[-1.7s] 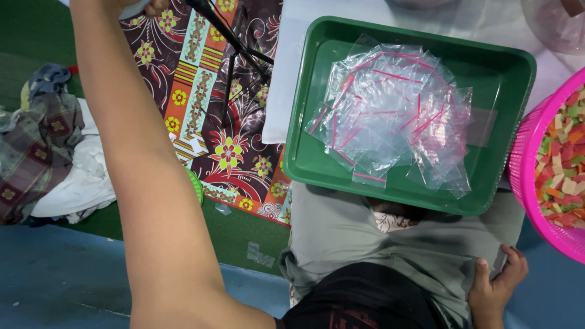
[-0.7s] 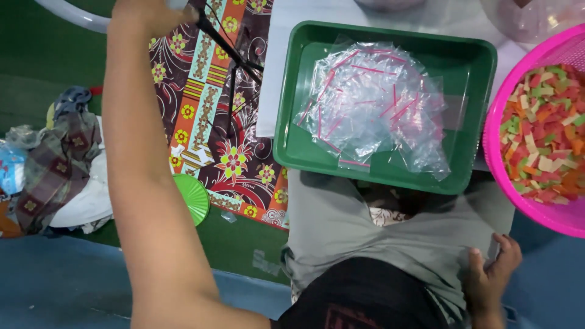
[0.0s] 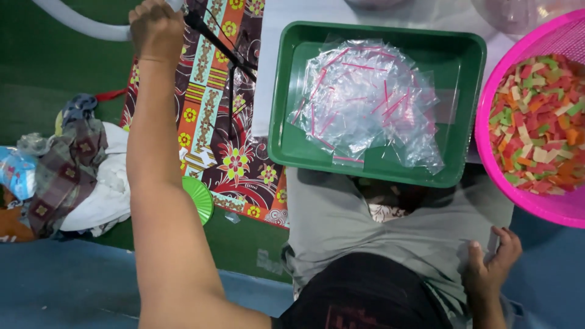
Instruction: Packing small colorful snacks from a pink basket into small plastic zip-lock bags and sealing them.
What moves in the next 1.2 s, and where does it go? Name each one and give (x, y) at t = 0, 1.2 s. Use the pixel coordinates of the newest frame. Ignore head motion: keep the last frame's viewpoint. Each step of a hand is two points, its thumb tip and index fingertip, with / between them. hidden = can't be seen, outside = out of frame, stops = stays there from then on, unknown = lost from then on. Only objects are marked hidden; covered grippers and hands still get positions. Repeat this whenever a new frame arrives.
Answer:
white ring light on tripod: (101, 18) (101, 3)

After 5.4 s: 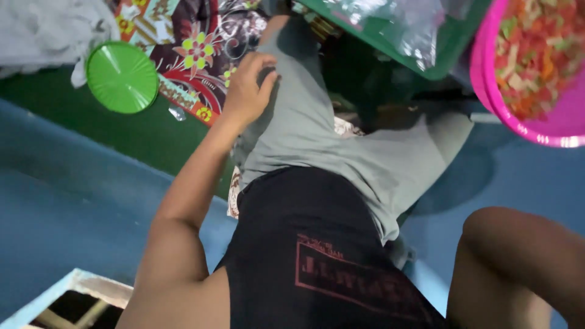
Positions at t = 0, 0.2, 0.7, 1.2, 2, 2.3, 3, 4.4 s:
small clear zip-lock bag: hidden hidden hidden hidden (336, 51) (359, 148) (370, 151) (374, 119)
left hand: (273, 77)/(274, 63) (306, 9)/(306, 3) unknown

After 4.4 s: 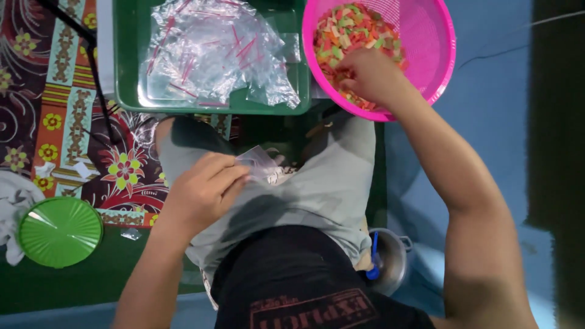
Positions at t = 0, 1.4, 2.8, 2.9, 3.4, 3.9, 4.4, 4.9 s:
small clear zip-lock bag: (259, 164) (255, 67) (282, 185) (282, 184) (375, 93) hidden hidden hidden
left hand: (246, 175)/(247, 168) (258, 78)/(242, 59) (275, 187)/(278, 179) (274, 189)/(276, 181) (275, 183)/(271, 164) (273, 192)/(273, 175) (265, 189)/(267, 175) (237, 63)/(233, 44)
right hand: (346, 86)/(340, 67) (269, 60)/(266, 52) (287, 184)/(285, 180) (287, 183)/(287, 180) (427, 85)/(425, 93) unknown

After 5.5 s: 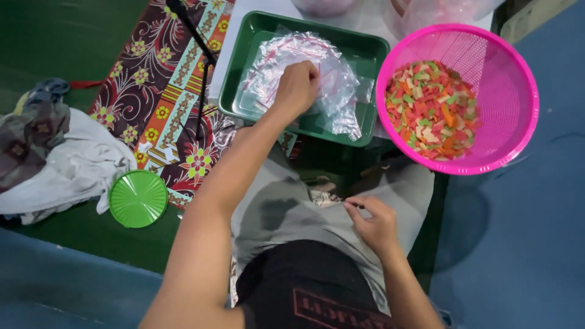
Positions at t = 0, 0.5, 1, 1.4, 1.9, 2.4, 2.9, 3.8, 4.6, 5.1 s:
small clear zip-lock bag: (316, 78) (346, 179) (326, 184) (336, 182) (331, 182) (320, 172) (306, 169) (299, 137) (328, 122) (323, 178)
left hand: (316, 84)/(316, 81) (335, 192)/(334, 189) (335, 201)/(331, 196) (330, 190)/(331, 189) (325, 193)/(329, 196) (313, 175)/(312, 175) (301, 175)/(304, 170) (297, 145)/(296, 141) (316, 125)/(319, 118) (309, 174)/(325, 156)
right hand: (344, 205)/(347, 201) (341, 201)/(350, 192) (336, 193)/(337, 188) (336, 191)/(343, 181) (336, 195)/(338, 191) (376, 157)/(379, 149) (418, 132)/(420, 121) (424, 113)/(425, 105) (330, 131)/(339, 107) (331, 172)/(332, 163)

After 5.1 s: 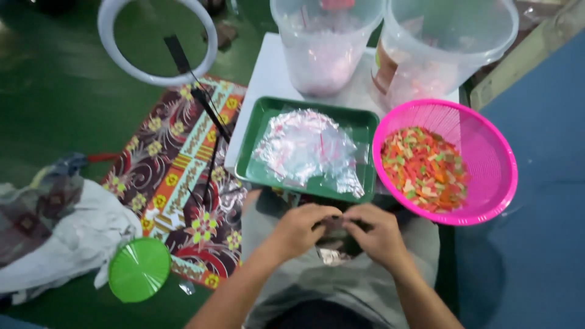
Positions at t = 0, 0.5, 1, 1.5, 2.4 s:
small clear zip-lock bag: (335, 230) (333, 243) hidden hidden hidden
left hand: (322, 227)/(336, 210) (325, 232)/(329, 229) (316, 230)/(316, 228) (310, 235)/(310, 229) (316, 151)/(317, 147)
right hand: (342, 225)/(343, 217) (344, 235)/(341, 233) outside (340, 183)/(343, 169) (346, 268)/(341, 256)

